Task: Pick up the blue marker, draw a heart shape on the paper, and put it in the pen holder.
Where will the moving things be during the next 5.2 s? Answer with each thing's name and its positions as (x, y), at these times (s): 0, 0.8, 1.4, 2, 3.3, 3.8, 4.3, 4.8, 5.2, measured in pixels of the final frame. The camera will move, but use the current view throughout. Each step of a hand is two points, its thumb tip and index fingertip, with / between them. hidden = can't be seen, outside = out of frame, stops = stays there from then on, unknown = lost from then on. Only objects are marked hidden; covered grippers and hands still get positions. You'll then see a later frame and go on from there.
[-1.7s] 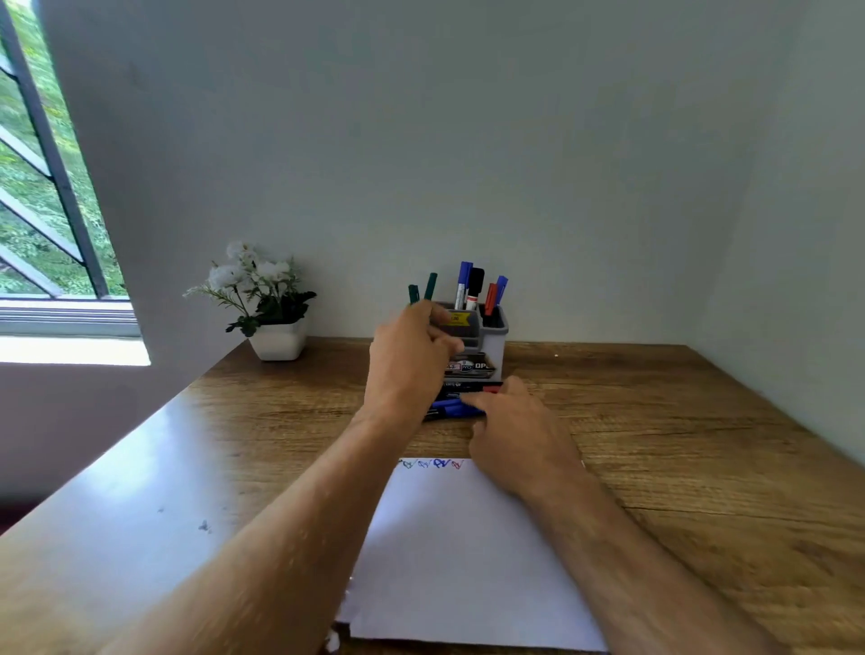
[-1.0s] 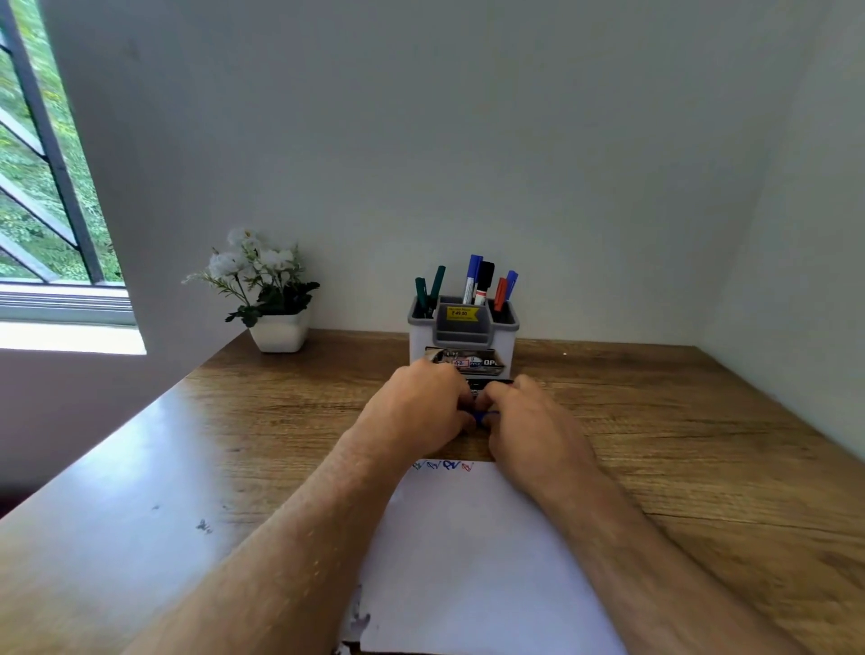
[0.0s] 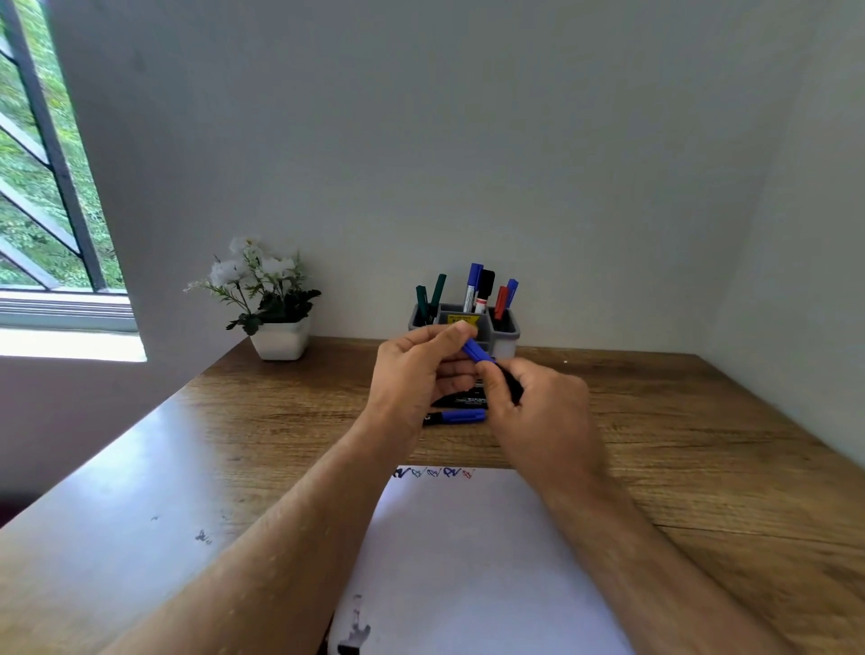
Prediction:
black marker with blue cap: (504, 377) (517, 382) (547, 435) (541, 428) (545, 428) (538, 426) (518, 414) (501, 402) (491, 401)
left hand: (466, 327)/(475, 332) (409, 326)/(426, 330) (436, 360)/(444, 365) (444, 350)/(455, 356) (443, 356)/(448, 358) (430, 352)/(432, 354) stops
right hand: (482, 362)/(480, 361) (511, 384)/(505, 343) (494, 406)/(476, 422) (488, 449)/(502, 464) (492, 445)/(512, 460) (509, 408)/(488, 395) (501, 406)/(499, 406) (484, 411)/(483, 384) (488, 411)/(479, 384)

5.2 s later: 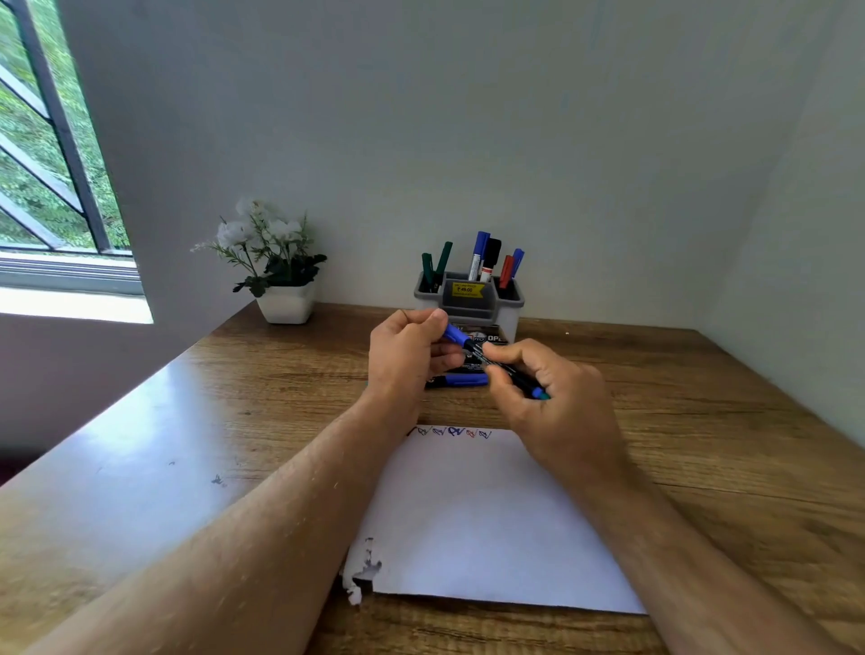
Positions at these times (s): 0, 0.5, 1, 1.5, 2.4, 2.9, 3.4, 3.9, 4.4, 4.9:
black marker with blue cap: (496, 362) (486, 353) (447, 272) (432, 257) (427, 271) stops
black marker with blue cap: (435, 381) (435, 381) (435, 381) (435, 381) (435, 381) (474, 369) (478, 320) (510, 328) (516, 327) (523, 344)
left hand: (440, 316)/(442, 318) (455, 318)/(446, 308) (436, 234)/(409, 203) (440, 234)/(434, 200) (455, 326)/(472, 279) (465, 379)/(476, 359) (448, 301)/(465, 297) (453, 278)/(463, 290) (451, 287)/(467, 291) (422, 282)/(434, 286)
right hand: (492, 372)/(484, 346) (485, 360)/(479, 337) (492, 340)/(482, 355) (483, 375)/(474, 371) (461, 386)/(453, 365) (478, 382)/(476, 348) (467, 320)/(484, 283) (483, 329)/(473, 311) (479, 319)/(484, 315) (490, 337)/(496, 352)

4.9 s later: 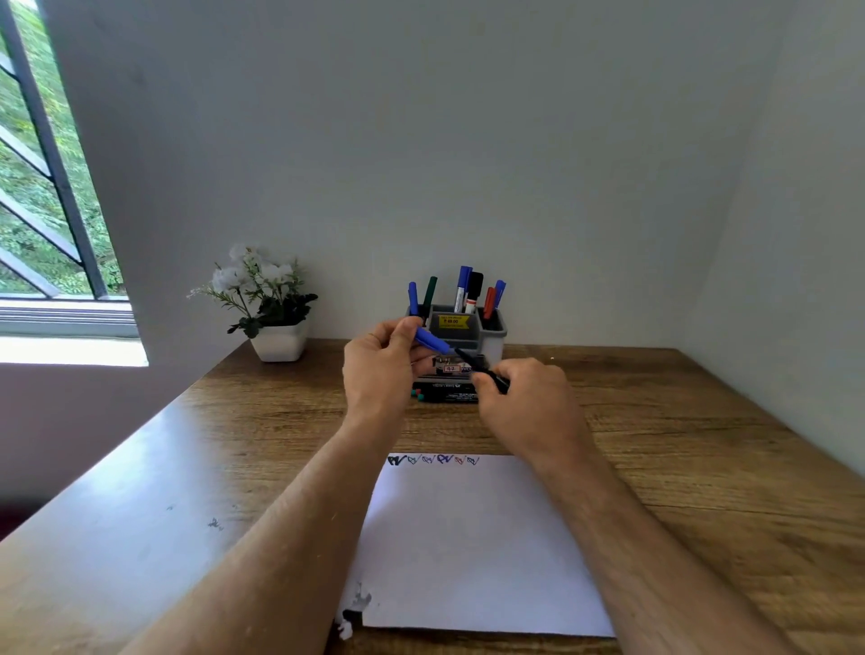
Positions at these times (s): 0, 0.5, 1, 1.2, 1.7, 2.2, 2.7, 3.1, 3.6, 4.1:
black marker with blue cap: (497, 381) (494, 400) (488, 357) (490, 402) (517, 405) (499, 401) (497, 401) (495, 401) (500, 398) (498, 390)
white sheet of paper: (473, 539) (468, 533) (463, 500) stops
left hand: (408, 319)/(420, 322) (406, 340)/(414, 343) (409, 349)/(417, 351) (412, 352)/(421, 355) (423, 352)/(434, 357) (422, 353)/(432, 362) (424, 354)/(431, 361) (424, 353)/(431, 359) (423, 355)/(431, 355) (411, 353)/(416, 355)
right hand: (475, 369)/(481, 382) (475, 382)/(490, 404) (488, 349)/(481, 359) (482, 371)/(477, 349) (482, 384)/(467, 394) (466, 414)/(475, 427) (464, 415)/(475, 427) (466, 414)/(475, 428) (469, 411)/(479, 422) (479, 373)/(479, 373)

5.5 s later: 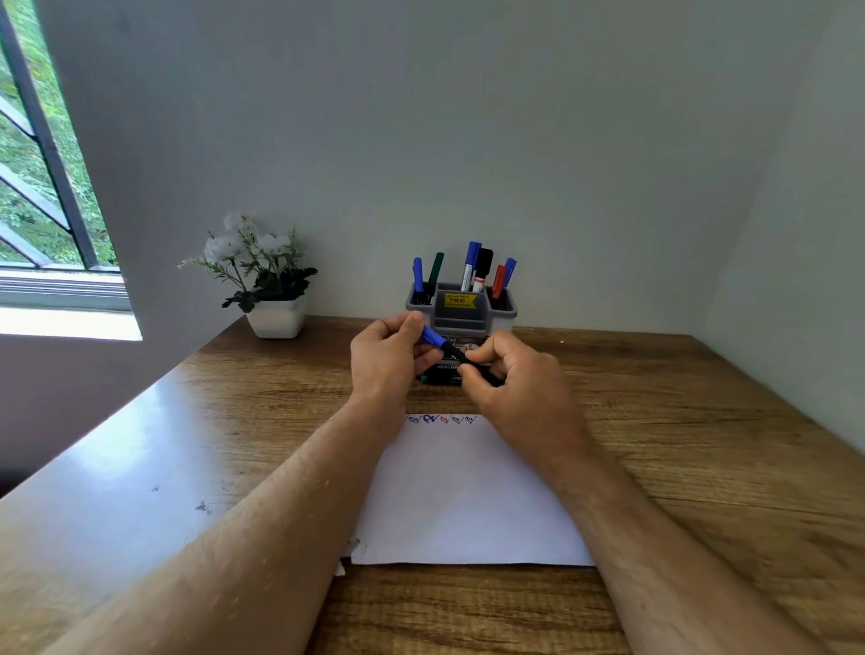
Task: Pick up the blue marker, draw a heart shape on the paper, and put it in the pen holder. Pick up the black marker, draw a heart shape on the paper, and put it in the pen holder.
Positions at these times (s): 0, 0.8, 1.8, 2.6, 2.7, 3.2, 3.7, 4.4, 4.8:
black marker with blue cap: (470, 363) (466, 351) (499, 267) (497, 288) stops
black marker with black cap: (449, 381) (449, 381) (449, 381) (449, 381) (449, 381) (449, 381) (471, 392) (460, 307) (511, 317)
left hand: (416, 317)/(418, 320) (459, 334)/(429, 305) (502, 255)/(502, 214) (441, 313)/(448, 272) (431, 330)/(440, 293) (411, 358)/(428, 322) (462, 392)/(464, 362) (457, 328)/(479, 333) (492, 345)/(506, 351)
right hand: (462, 366)/(466, 361) (467, 354)/(472, 362) (500, 383)/(490, 394) (500, 379)/(486, 366) (499, 383)/(487, 360) (494, 389)/(484, 368) (498, 386)/(486, 375) (490, 316)/(498, 293) (492, 309)/(487, 320)

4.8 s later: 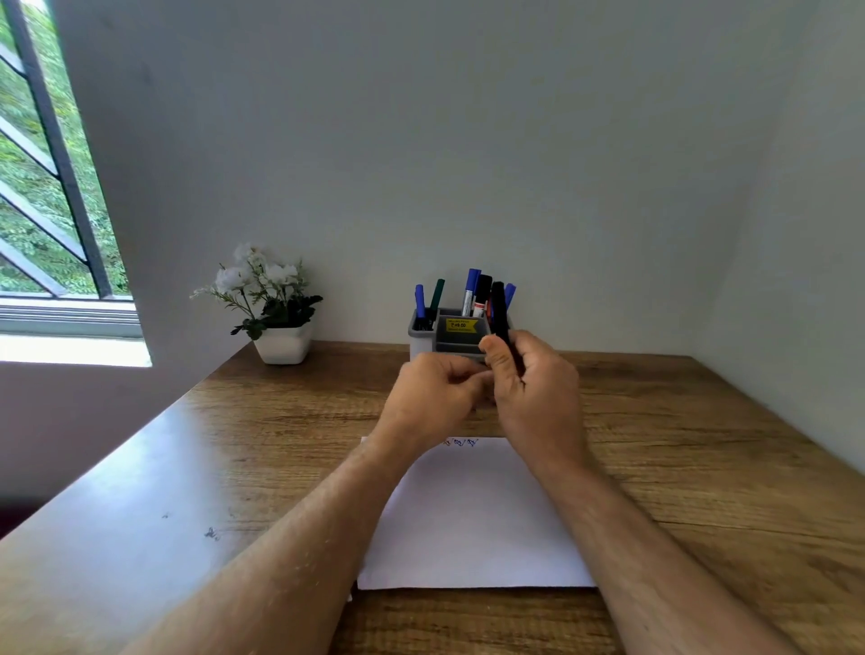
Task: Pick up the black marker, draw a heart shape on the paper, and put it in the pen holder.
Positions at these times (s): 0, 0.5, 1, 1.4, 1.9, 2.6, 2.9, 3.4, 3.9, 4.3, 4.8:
black marker with black cap: (508, 344) (497, 367) (499, 369) (504, 372) (522, 371) (538, 391) (530, 395) (537, 396) (531, 398) (530, 400) (539, 396)
left hand: (491, 370)/(505, 375) (459, 325)/(473, 327) (454, 322)/(470, 327) (444, 317)/(459, 323) (409, 346)/(434, 347) (425, 357)/(444, 364) (422, 361)/(440, 370) stops
right hand: (491, 336)/(486, 346) (477, 349)/(473, 342) (473, 353)/(471, 354) (474, 351)/(482, 382) (518, 362)/(511, 338) (506, 370)/(488, 388) (487, 401)/(481, 405) (491, 416)/(501, 427) (487, 420)/(496, 431) (487, 422)/(492, 431) (495, 416)/(507, 428)

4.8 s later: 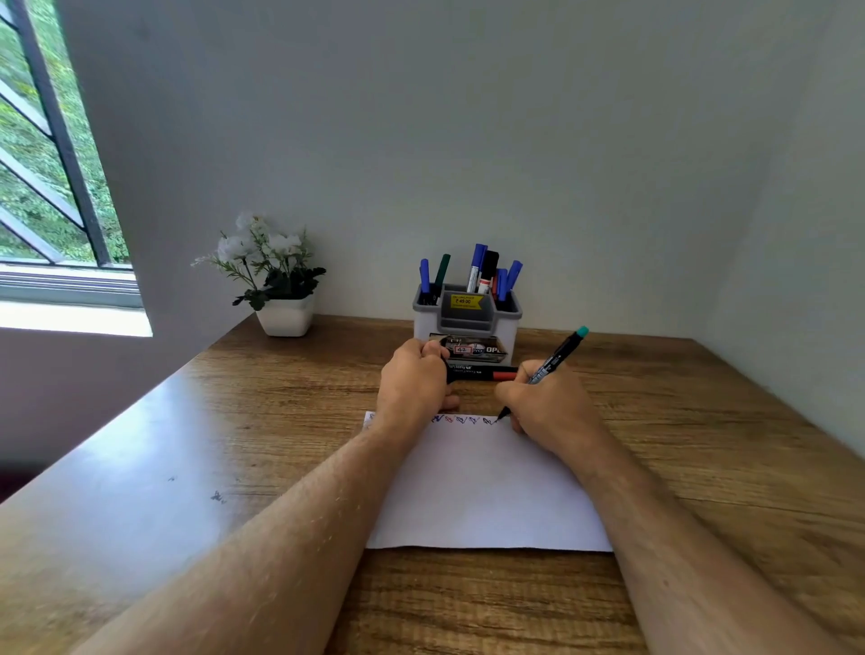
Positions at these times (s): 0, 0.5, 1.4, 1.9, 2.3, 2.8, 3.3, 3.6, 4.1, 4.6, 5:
black marker with black cap: (543, 373) (552, 360) (520, 354) (501, 349) (487, 348) (473, 360) (472, 354) (457, 345) (418, 277) (427, 267) (433, 277)
left hand: (429, 339)/(443, 349) (436, 341)/(440, 342) (414, 323)/(415, 324) (417, 322)/(418, 323) (412, 320)/(412, 321) (407, 314)/(407, 318) (412, 317)/(411, 316) (447, 326)/(414, 294) (417, 263)/(398, 208) (427, 263)/(424, 216) (422, 276)/(412, 218)
right hand: (499, 391)/(511, 403) (502, 370)/(512, 387) (496, 341)/(497, 347) (487, 340)/(487, 343) (489, 346)/(466, 329) (467, 363)/(469, 354) (473, 355)/(473, 355) (468, 355)/(468, 355) (497, 362)/(471, 357) (496, 365)/(472, 354) (501, 362)/(479, 352)

